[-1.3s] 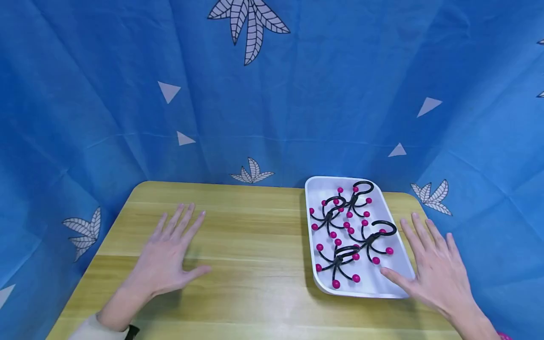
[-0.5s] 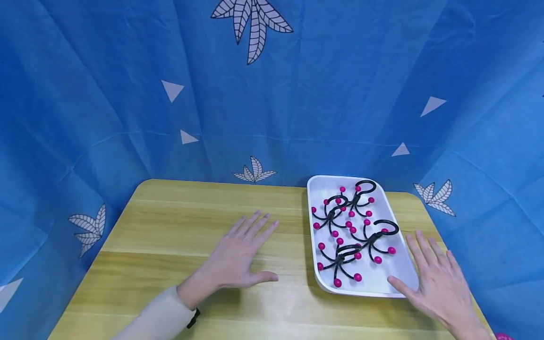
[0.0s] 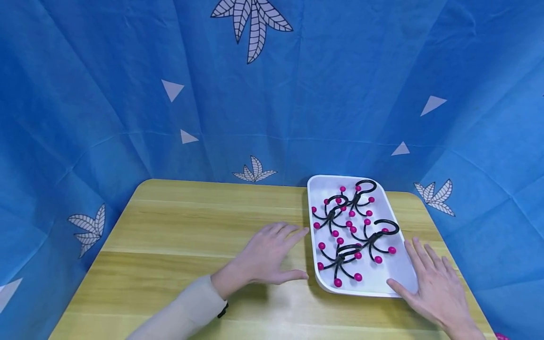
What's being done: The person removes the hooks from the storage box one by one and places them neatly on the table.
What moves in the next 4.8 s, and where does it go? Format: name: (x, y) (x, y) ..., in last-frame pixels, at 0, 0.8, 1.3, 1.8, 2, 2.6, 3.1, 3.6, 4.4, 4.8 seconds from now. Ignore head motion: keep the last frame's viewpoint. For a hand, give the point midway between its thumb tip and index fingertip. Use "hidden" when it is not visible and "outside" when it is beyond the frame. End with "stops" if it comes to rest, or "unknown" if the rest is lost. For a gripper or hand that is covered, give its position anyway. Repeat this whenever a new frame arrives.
black hook with pink ball tips: (340, 259) (340, 259) (340, 259) (340, 259) (340, 259) (340, 260) (341, 259) (342, 246) (323, 219) (301, 211)
left hand: (310, 250) (340, 248) (349, 248) (351, 249) (352, 249) (351, 244) (353, 242) (353, 230) (331, 199) (310, 194)

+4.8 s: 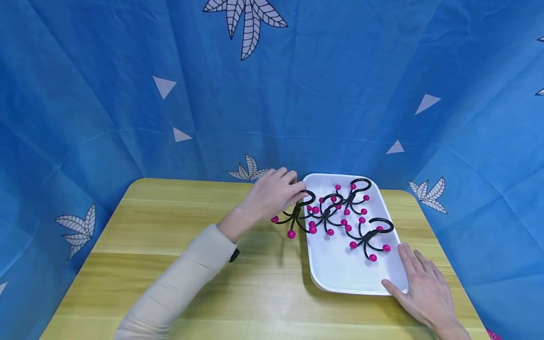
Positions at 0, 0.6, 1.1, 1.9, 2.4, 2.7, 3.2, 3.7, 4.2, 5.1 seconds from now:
black hook with pink ball tips: (297, 211) (286, 207) (284, 204) (281, 201) stops
left hand: (306, 193) (293, 191) (289, 186) (287, 184) (287, 184) (288, 182) (303, 183) (323, 189) (334, 194) (338, 195)

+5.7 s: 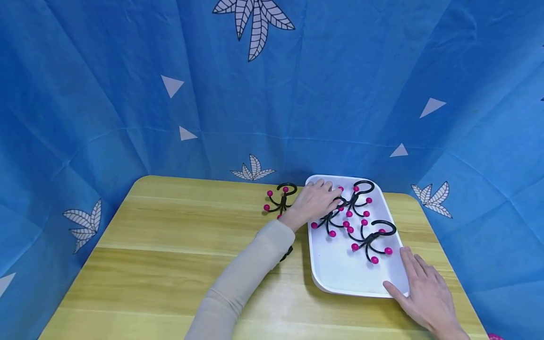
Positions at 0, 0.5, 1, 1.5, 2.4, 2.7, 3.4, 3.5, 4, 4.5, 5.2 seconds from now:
black hook with pink ball tips: (329, 214) (331, 215) (333, 217) (332, 218) (306, 218) (296, 219) (270, 214) (266, 213) (253, 209) (241, 206) (239, 199)
left hand: (341, 197) (342, 198) (346, 198) (343, 198) (314, 197) (303, 198) (275, 194) (272, 193) (256, 189) (245, 187) (242, 181)

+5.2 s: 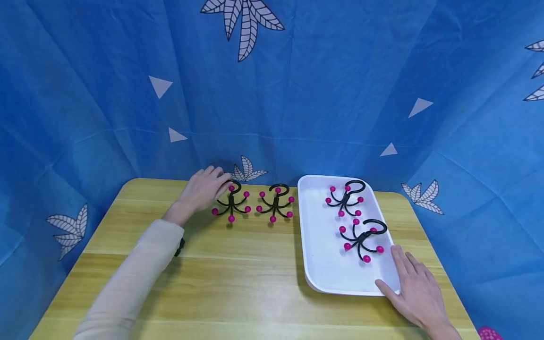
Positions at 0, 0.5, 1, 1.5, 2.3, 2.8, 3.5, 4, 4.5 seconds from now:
left hand: (233, 182) (233, 182) (234, 182) (234, 181) (260, 183) (295, 204) (336, 217) (358, 219) (374, 219)

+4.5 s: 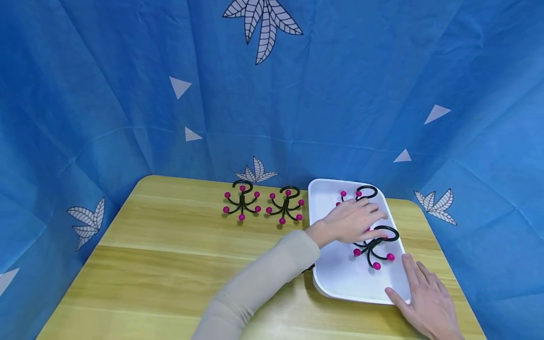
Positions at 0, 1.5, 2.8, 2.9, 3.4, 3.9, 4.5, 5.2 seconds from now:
black hook with pink ball tips: (371, 245) (371, 246) (363, 247) (361, 247) (354, 245) (349, 245) (339, 244) (317, 239)
left hand: (386, 225) (390, 230) (380, 231) (378, 231) (369, 228) (363, 227) (353, 224) (327, 220)

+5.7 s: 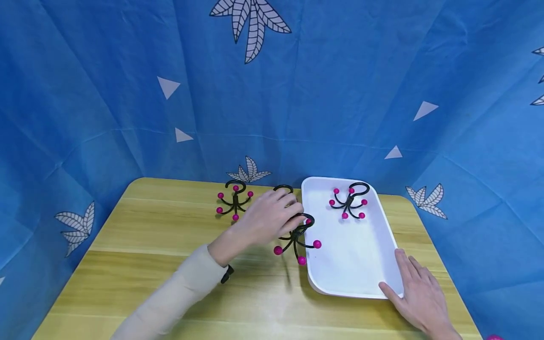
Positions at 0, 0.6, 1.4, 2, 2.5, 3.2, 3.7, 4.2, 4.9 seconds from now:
black hook with pink ball tips: (295, 234) (280, 236) (277, 242) (281, 242) stops
left hand: (303, 216) (287, 218) (284, 225) (289, 226) (290, 228) (294, 226) (314, 216) (342, 216) (377, 210)

